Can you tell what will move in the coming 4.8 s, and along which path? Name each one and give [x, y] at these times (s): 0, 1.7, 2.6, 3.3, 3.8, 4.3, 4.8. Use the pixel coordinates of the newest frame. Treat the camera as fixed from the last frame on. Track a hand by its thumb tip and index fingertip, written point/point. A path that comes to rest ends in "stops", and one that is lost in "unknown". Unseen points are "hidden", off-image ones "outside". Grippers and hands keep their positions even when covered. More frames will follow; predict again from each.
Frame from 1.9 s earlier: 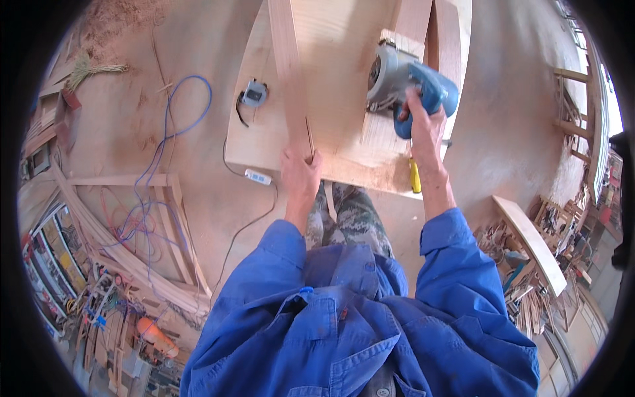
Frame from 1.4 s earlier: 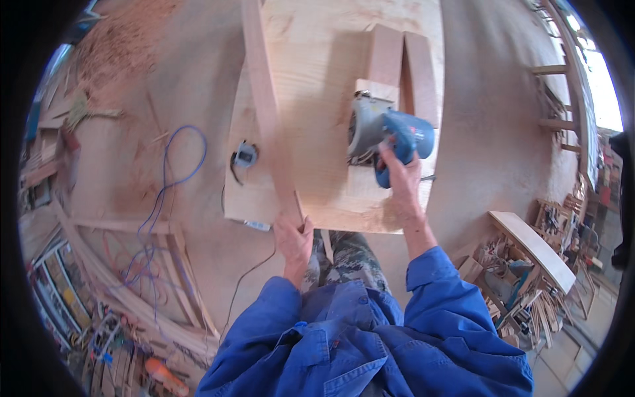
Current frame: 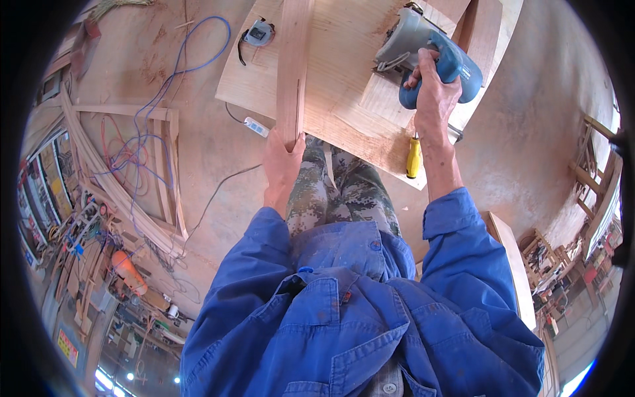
blue and grey circular saw with wooden base: [425, 62] [422, 52] [417, 73] [373, 135] [341, 160] [344, 162] [343, 152]
long slotted wooden plank: [295, 55] [310, 44] [310, 44] [310, 44] [324, 64] [327, 71] [320, 72]
right hand: [421, 51]/[423, 54] [436, 51]/[435, 56] [447, 71]/[438, 79] [395, 156]/[390, 161] [344, 185]/[348, 189] [352, 190]/[352, 188] [344, 175]/[347, 178]

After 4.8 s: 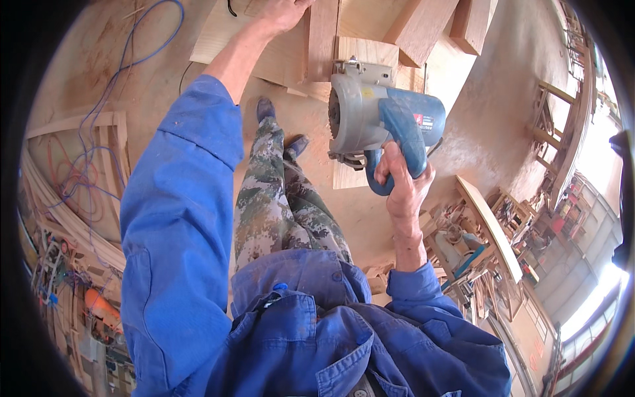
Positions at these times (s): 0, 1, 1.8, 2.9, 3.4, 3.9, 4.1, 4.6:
blue and grey circular saw with wooden base: [382, 119] [367, 111] [380, 112] [385, 107] [387, 104] [388, 102] [387, 103] [381, 101]
long slotted wooden plank: [322, 35] [324, 29] [323, 22] [323, 13] [322, 10] [322, 4] [321, 17] [329, 34]
right hand: [389, 146]/[385, 150] [395, 139]/[384, 136] [391, 136]/[383, 142] [380, 136]/[382, 144] unknown

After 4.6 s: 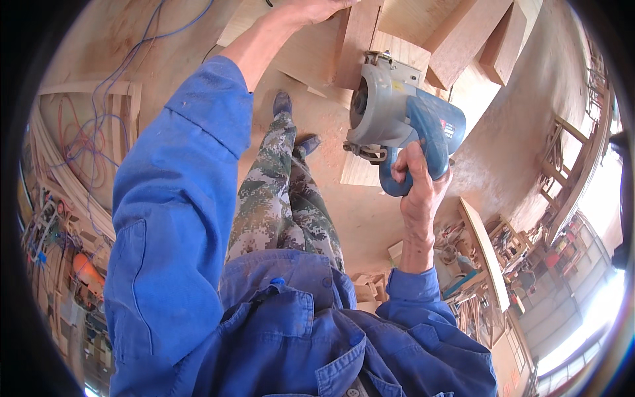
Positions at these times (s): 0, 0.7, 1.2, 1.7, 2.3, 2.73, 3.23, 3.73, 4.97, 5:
blue and grey circular saw with wooden base: [402, 115] [411, 113] [407, 107] [413, 102] [417, 96] [420, 96] [420, 92] [415, 89] [418, 75] [420, 74]
long slotted wooden plank: [358, 38] [359, 23] [360, 32] [363, 20] [361, 19] [365, 12] [363, 17] [361, 34] [365, 23] [367, 22]
right hand: [409, 145]/[408, 150] [408, 143]/[409, 149] [414, 138]/[414, 141] [416, 134]/[416, 140] [418, 126]/[418, 131] [417, 124]/[418, 130] [419, 121]/[419, 127] [425, 117]/[423, 123] [435, 103]/[433, 108] [435, 103]/[433, 107]

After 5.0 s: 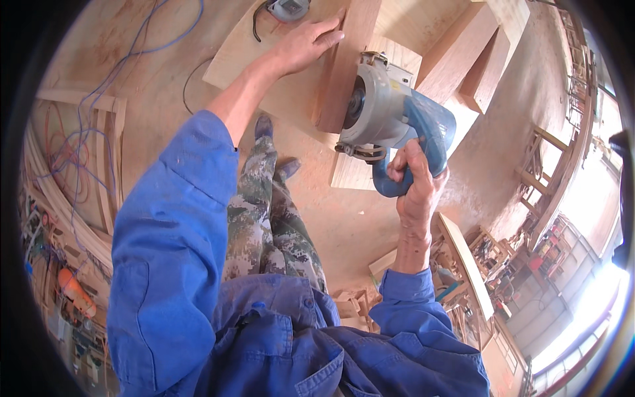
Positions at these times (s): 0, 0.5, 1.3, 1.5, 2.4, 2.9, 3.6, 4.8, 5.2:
blue and grey circular saw with wooden base: [397, 114] [398, 108] [404, 103] [400, 100] [402, 92] [405, 90] [447, 225] [398, 168] [385, 171]
long slotted wooden plank: [348, 55] [351, 48] [350, 45] [346, 57] [350, 53] [346, 46] [355, 20] [322, 60] [331, 67]
left hand: [342, 33]/[343, 15] [341, 36]/[343, 13] [337, 39]/[343, 17] [337, 36]/[343, 13] [340, 37]/[343, 13] [334, 37]/[339, 12] [394, 114]/[388, 91] [320, 26]/[312, 8] [322, 33]/[318, 21]
right hand: [411, 142]/[408, 146] [415, 137]/[409, 141] [416, 131]/[413, 129] [416, 126]/[412, 135] [421, 116]/[417, 123] [420, 112]/[418, 119] [457, 257]/[451, 247] [425, 195]/[410, 190] [399, 202]/[389, 205]

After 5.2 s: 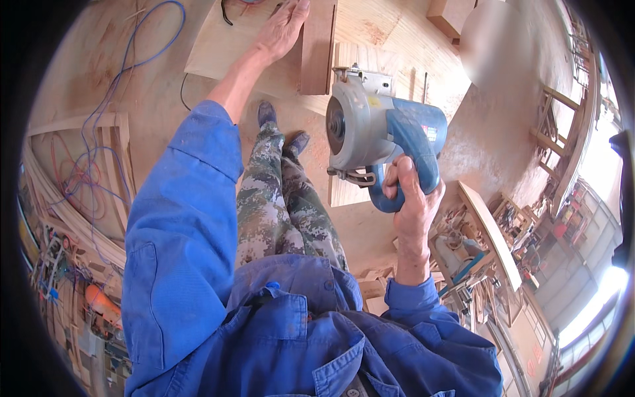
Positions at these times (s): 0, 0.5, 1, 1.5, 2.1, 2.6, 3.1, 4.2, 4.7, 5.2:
blue and grey circular saw with wooden base: [383, 129] [378, 120] [374, 119] [374, 108] [375, 93] [380, 85] [384, 75] [374, 63] [376, 58] [376, 53]
long slotted wooden plank: [319, 42] [316, 38] [324, 40] [322, 34] [322, 25] [322, 17] [322, 23] [327, 37] [325, 41] [322, 31]
left hand: [302, 10]/[297, 1] [303, 6]/outside [309, 5]/outside stops
right hand: [401, 160]/[393, 166] [391, 154]/[388, 163] [388, 150]/[385, 158] [383, 134]/[384, 142] [389, 116]/[387, 125] [389, 107]/[389, 117] [392, 94]/[390, 107] [400, 70]/[396, 87] [400, 66]/[396, 73] [398, 62]/[393, 79]

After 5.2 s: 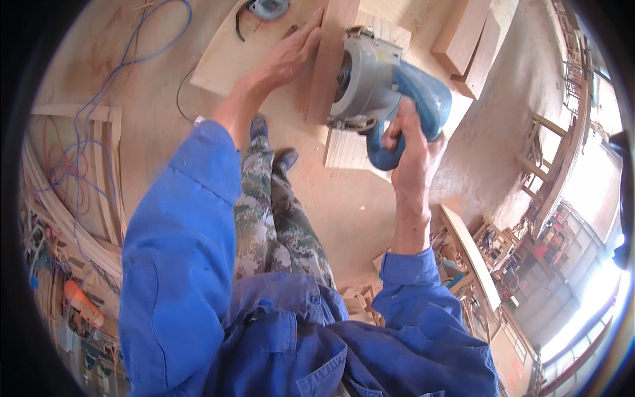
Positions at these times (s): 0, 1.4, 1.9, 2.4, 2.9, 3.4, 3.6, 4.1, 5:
blue and grey circular saw with wooden base: [385, 89] [392, 80] [399, 74] [401, 79] [405, 74] [405, 69] [405, 67] [407, 64] [406, 58]
long slotted wooden plank: [330, 55] [337, 39] [341, 26] [330, 57] [331, 52] [337, 17] stops
right hand: [405, 101]/[397, 115] [414, 88]/[405, 103] [412, 86]/[403, 101] [413, 79]/[406, 96] [412, 78]/[403, 93] [404, 80]/[398, 94] [406, 78]/[399, 91] [411, 74]/[403, 89] [414, 65]/[405, 82]

